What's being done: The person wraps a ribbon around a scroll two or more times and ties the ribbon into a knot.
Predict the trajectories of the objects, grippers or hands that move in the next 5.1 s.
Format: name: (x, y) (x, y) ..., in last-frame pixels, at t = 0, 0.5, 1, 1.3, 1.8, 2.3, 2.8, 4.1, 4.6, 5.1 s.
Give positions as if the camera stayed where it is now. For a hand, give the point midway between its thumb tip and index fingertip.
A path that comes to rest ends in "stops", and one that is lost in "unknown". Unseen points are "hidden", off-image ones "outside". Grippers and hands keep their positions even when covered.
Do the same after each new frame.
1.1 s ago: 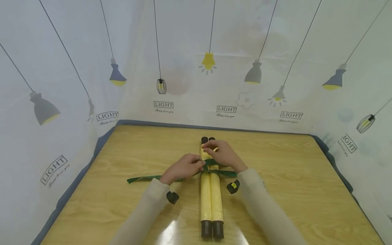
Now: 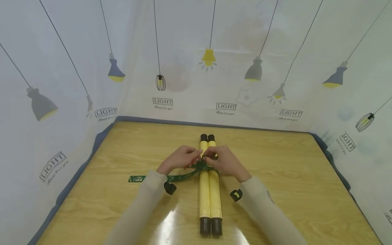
green patterned ribbon: (201, 168) (203, 166) (202, 165) (203, 165) (207, 170) stops
left hand: (201, 154) (200, 158) (197, 159) (193, 156) (208, 181) (228, 190) (218, 182) (207, 160) (204, 158) (197, 157)
right hand: (203, 157) (205, 157) (207, 157) (207, 156) (208, 154) (208, 154) (207, 156) (214, 173) (222, 176) (238, 180)

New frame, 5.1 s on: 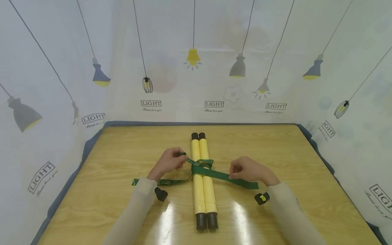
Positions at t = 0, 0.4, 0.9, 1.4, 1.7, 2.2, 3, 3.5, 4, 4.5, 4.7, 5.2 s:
left hand: (188, 156) (187, 158) (189, 152) (204, 169) (204, 172) (204, 165) (201, 158) (202, 159) (195, 152) (191, 158) (189, 156) (184, 157)
right hand: (229, 175) (235, 180) (226, 168) (209, 158) (204, 160) (204, 160) (206, 156) (205, 156) (206, 156) (209, 156) (212, 156) (226, 157)

